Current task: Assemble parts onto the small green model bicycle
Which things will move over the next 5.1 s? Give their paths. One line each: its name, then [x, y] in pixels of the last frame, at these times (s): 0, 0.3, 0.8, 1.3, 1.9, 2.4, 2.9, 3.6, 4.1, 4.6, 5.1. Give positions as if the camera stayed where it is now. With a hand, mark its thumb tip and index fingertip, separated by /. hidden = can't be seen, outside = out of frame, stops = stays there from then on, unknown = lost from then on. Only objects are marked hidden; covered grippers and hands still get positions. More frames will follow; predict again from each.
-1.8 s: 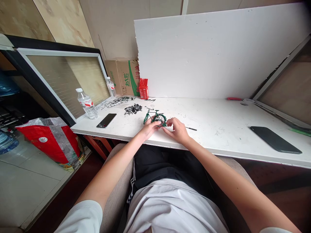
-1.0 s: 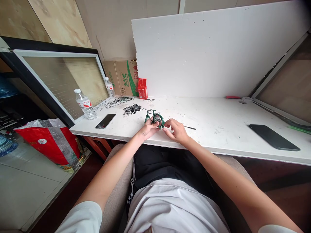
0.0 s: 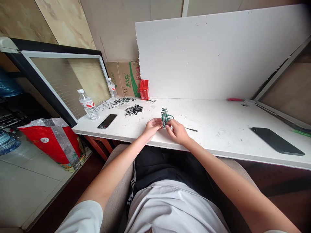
left hand: [164, 123]/[162, 120] [165, 122]/[162, 118] [165, 121]/[162, 119] [168, 125]/[164, 120] [167, 123]/[166, 121] [166, 124]/[158, 118] [164, 123]/[164, 121] [164, 123]/[163, 123] [162, 124]/[164, 122] [162, 123]/[164, 122] [168, 124]/[161, 113]
right hand: [167, 126]/[168, 129] [167, 125]/[168, 127] [167, 125]/[165, 124] [168, 123]/[165, 120] [167, 123]/[166, 120] [167, 123]/[167, 122] [167, 123]/[168, 123] [167, 123]/[167, 123] [167, 124]/[167, 123] [167, 123]/[167, 122] [169, 123]/[167, 120]

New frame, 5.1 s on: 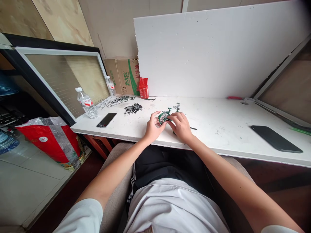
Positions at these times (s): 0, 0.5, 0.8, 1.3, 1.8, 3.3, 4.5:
small green model bicycle: [169, 115] [167, 115] [162, 113] [159, 113] [162, 114] stops
left hand: [167, 122]/[161, 112] [166, 120]/[164, 118] [159, 116]/[156, 117] [156, 116]/[152, 118] [160, 119]/[159, 118] stops
right hand: [169, 121]/[166, 118] [167, 122]/[165, 118] [181, 113]/[177, 111] [178, 122]/[177, 124] [179, 121]/[180, 123] [174, 115]/[174, 118] [169, 121]/[169, 120]

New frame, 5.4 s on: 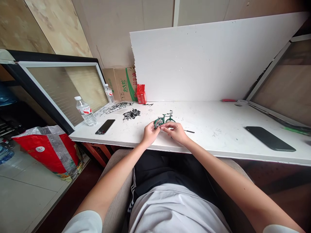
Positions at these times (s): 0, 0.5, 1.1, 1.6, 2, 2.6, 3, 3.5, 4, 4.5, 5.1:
left hand: [162, 126]/[161, 123] [163, 127]/[163, 122] [163, 128]/[163, 123] [161, 125]/[165, 123] [160, 124]/[164, 125] [160, 125]/[164, 128] [160, 125]/[163, 128] [161, 125]/[164, 126] [159, 123]/[161, 124] stops
right hand: [162, 128]/[160, 128] [163, 126]/[162, 126] [162, 126]/[162, 126] [163, 126]/[162, 127] [162, 126]/[162, 126] [161, 128]/[162, 127] [161, 128]/[162, 127] [162, 127]/[162, 127] [163, 126]/[164, 126] [164, 131]/[164, 133] [174, 138]/[171, 135]

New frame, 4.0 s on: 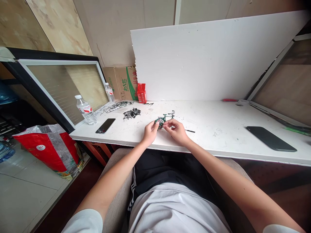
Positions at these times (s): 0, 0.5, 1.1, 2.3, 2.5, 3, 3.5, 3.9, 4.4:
small green model bicycle: [164, 120] [164, 121] [164, 121] [159, 119] [157, 118] stops
left hand: [159, 122]/[161, 123] [158, 121]/[159, 124] [158, 120]/[159, 123] [149, 118]/[152, 121] [147, 118]/[150, 121] [143, 118]/[147, 121] stops
right hand: [164, 125]/[164, 125] [165, 131]/[164, 132] [174, 138]/[171, 134] [188, 125]/[188, 122] [180, 124]/[177, 124] [171, 122]/[171, 124] [172, 122]/[174, 125] [174, 122]/[175, 124] [174, 119]/[174, 120]

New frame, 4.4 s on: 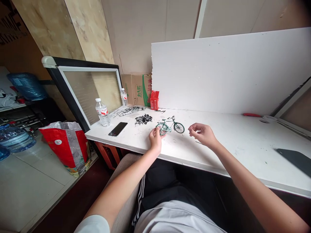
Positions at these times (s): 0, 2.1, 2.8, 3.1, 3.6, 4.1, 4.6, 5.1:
small green model bicycle: [170, 126] [181, 137] stops
left hand: [159, 126]/[160, 129] [170, 138]/[168, 134] [170, 139]/[170, 141] [170, 138]/[169, 140] [170, 138]/[169, 140] [168, 134]/[164, 132] [174, 136]/[168, 133] [174, 139]/[171, 140]
right hand: [190, 131]/[190, 132] [177, 135]/[176, 137] stops

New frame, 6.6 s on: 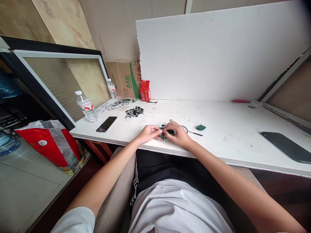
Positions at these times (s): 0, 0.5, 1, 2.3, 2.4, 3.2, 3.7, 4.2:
small green model bicycle: [170, 131] [171, 131] [170, 131] [164, 123] [164, 123] [167, 128] stops
left hand: [163, 131]/[161, 132] [164, 131]/[161, 132] [164, 131]/[161, 132] [158, 124]/[156, 126] [159, 124]/[156, 126] [164, 130]/[161, 131] stops

